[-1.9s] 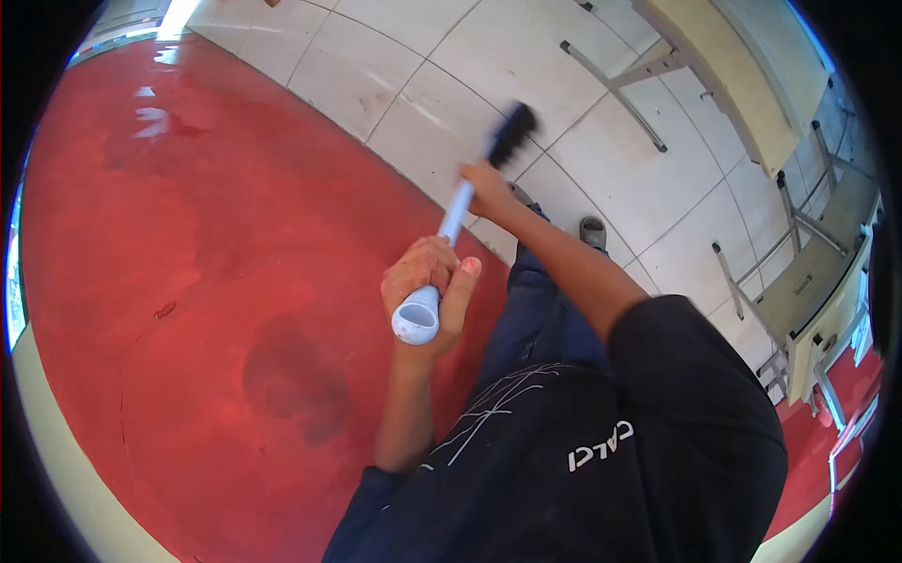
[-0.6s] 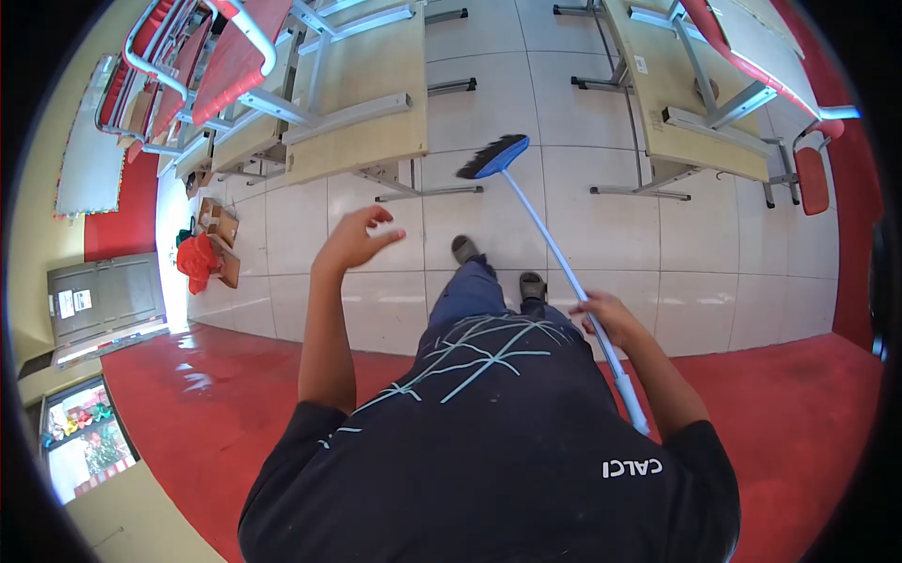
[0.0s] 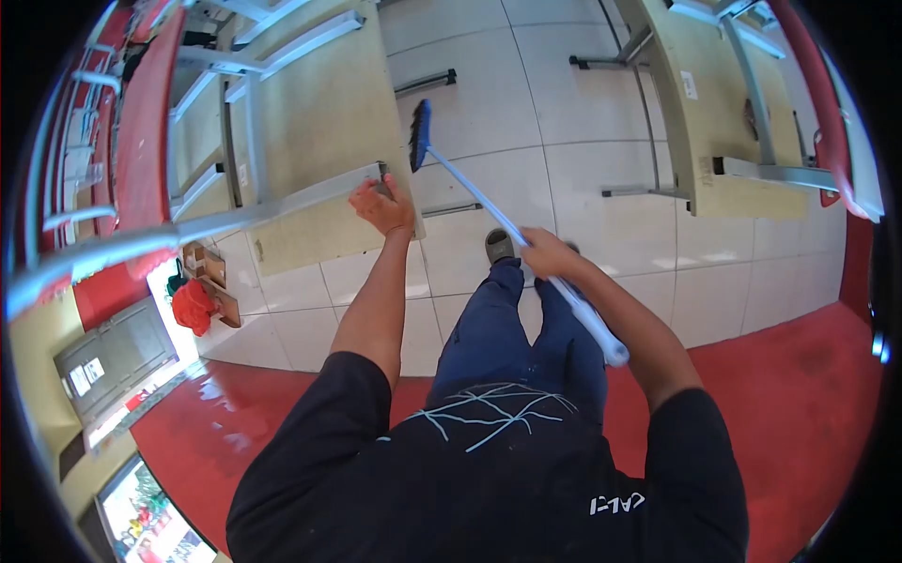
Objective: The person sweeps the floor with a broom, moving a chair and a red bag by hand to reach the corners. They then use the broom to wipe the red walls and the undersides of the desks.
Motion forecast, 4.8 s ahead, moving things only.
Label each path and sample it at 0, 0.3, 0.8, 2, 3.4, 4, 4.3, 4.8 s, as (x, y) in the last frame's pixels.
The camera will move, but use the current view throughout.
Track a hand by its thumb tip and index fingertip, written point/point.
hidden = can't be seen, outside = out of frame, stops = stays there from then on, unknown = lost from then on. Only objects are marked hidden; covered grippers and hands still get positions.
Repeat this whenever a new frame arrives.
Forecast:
blue broom with black bristles: (493, 211) (479, 207) (544, 203) (518, 52) (485, 451) (716, 362) (679, 381) (484, 419)
left hand: (392, 177)/(371, 179) (401, 178)/(373, 176) (402, 179)/(371, 175) (400, 179)/(371, 174) (409, 195)/(371, 181) (476, 297)/(469, 284) (587, 256)/(582, 244) (676, 295)/(676, 280)
right hand: (528, 250)/(520, 249) (506, 236)/(506, 237) (582, 249)/(572, 226) (520, 77)/(519, 83) (469, 472)/(469, 465) (705, 369)/(700, 366) (663, 389)/(660, 388) (470, 413)/(469, 408)

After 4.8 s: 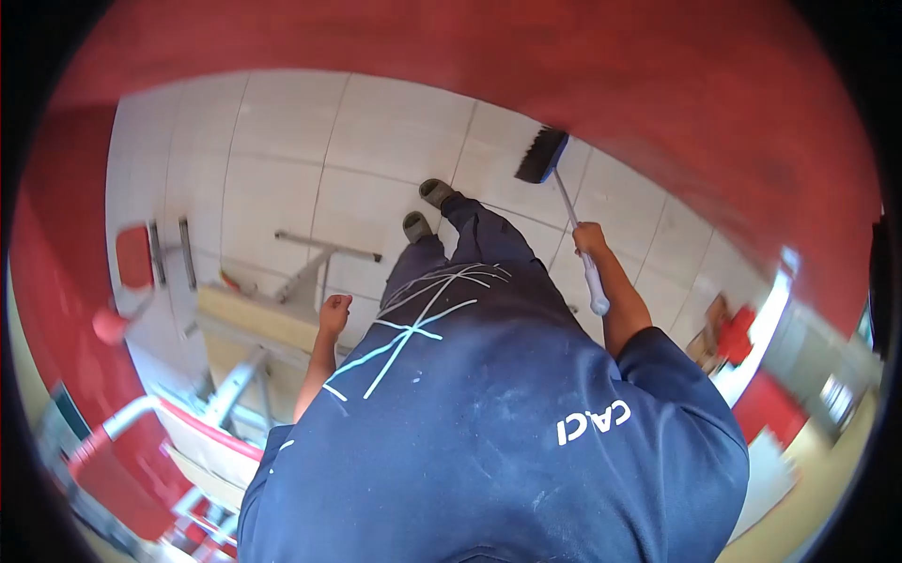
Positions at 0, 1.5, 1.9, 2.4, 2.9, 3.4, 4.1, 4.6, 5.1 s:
blue broom with black bristles: (568, 205) (705, 263) (652, 264) (715, 277) (650, 338) (698, 294) (723, 290) (700, 318) (720, 365)
right hand: (575, 234)/(574, 223) (701, 287)/(701, 279) (657, 283)/(651, 274) (701, 292)/(704, 289) (645, 329)/(640, 334) (698, 290)/(688, 294) (720, 288)/(717, 286) (700, 314)/(694, 315) (716, 368)/(713, 368)

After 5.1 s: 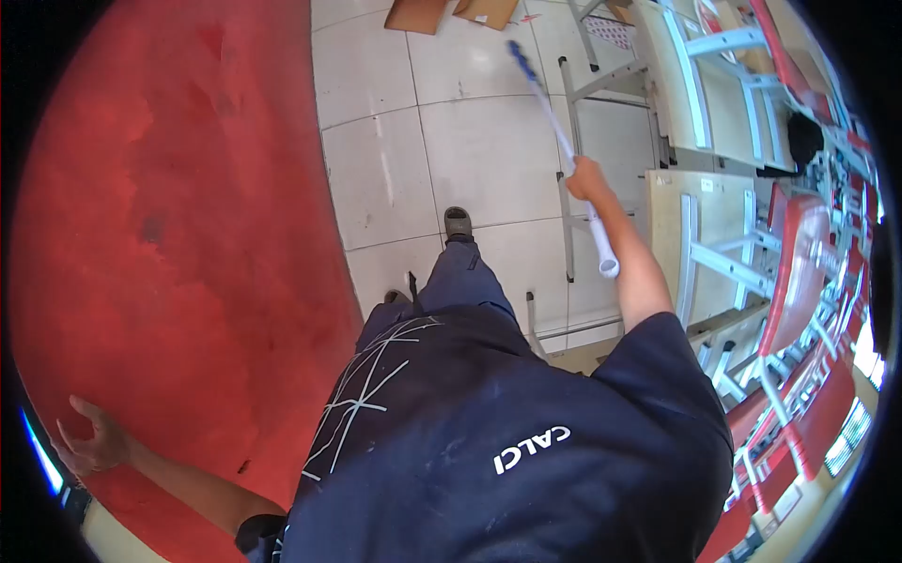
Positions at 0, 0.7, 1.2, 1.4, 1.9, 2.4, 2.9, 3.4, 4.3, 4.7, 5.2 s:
blue broom with black bristles: (562, 141) (449, 132) (460, 160) (392, 158) (375, 122) (359, 89) (344, 58) (391, 174) (372, 89) (368, 209) (326, 46)
left hand: (64, 392)/(59, 421) (68, 389)/(62, 415) (70, 376)/(61, 402) (72, 384)/(55, 401) unknown
right hand: (573, 178)/(574, 167) (474, 160)/(471, 143) (458, 192)/(465, 182) (413, 177)/(412, 165) unknown

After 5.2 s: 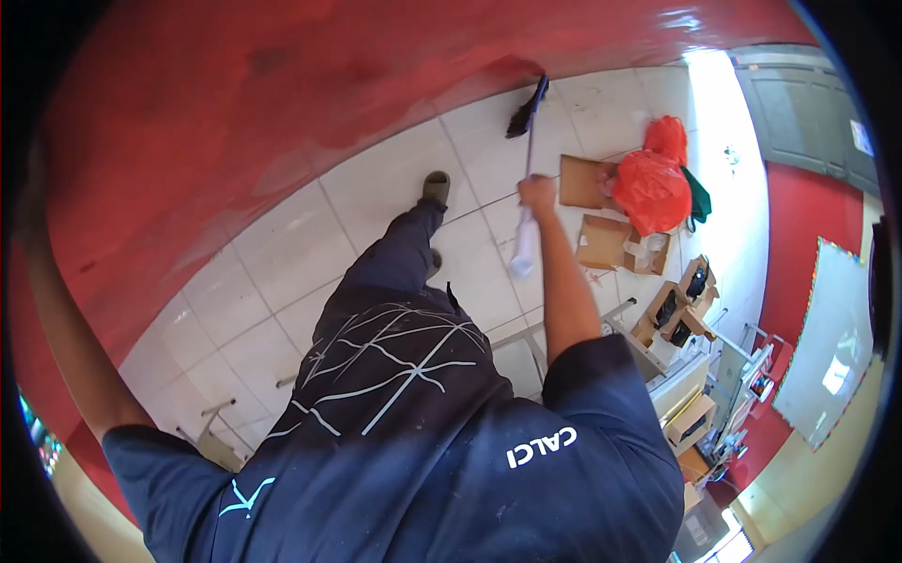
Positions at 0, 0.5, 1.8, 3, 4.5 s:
blue broom with black bristles: (530, 166) (548, 195) (670, 156) (682, 149) (738, 139)
right hand: (525, 188)/(529, 190) (579, 207)/(565, 204) (699, 180)/(687, 173) (704, 172)/(699, 169) (572, 236)/(564, 242)

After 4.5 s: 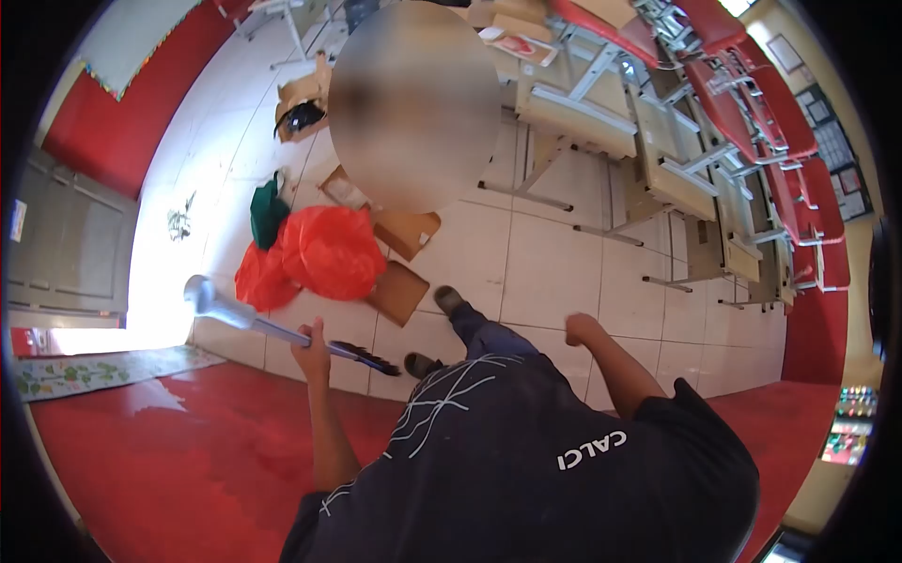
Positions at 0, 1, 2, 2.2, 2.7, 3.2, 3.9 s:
blue broom with black bristles: (293, 336) (683, 239) (661, 261) (661, 261) (661, 261) (661, 261) hidden
left hand: (319, 319)/(320, 340) (521, 327)/(504, 325) (521, 386)/(507, 393) (483, 394)/(473, 402) (395, 369)/(390, 375) (386, 331)/(383, 340) (287, 316)/(286, 324)
right hand: (568, 335)/(569, 329) (686, 246)/(684, 244) (631, 254)/(630, 253) (594, 310)/(592, 312) (598, 281)/(597, 285) (546, 234)/(549, 231) (496, 202)/(499, 200)

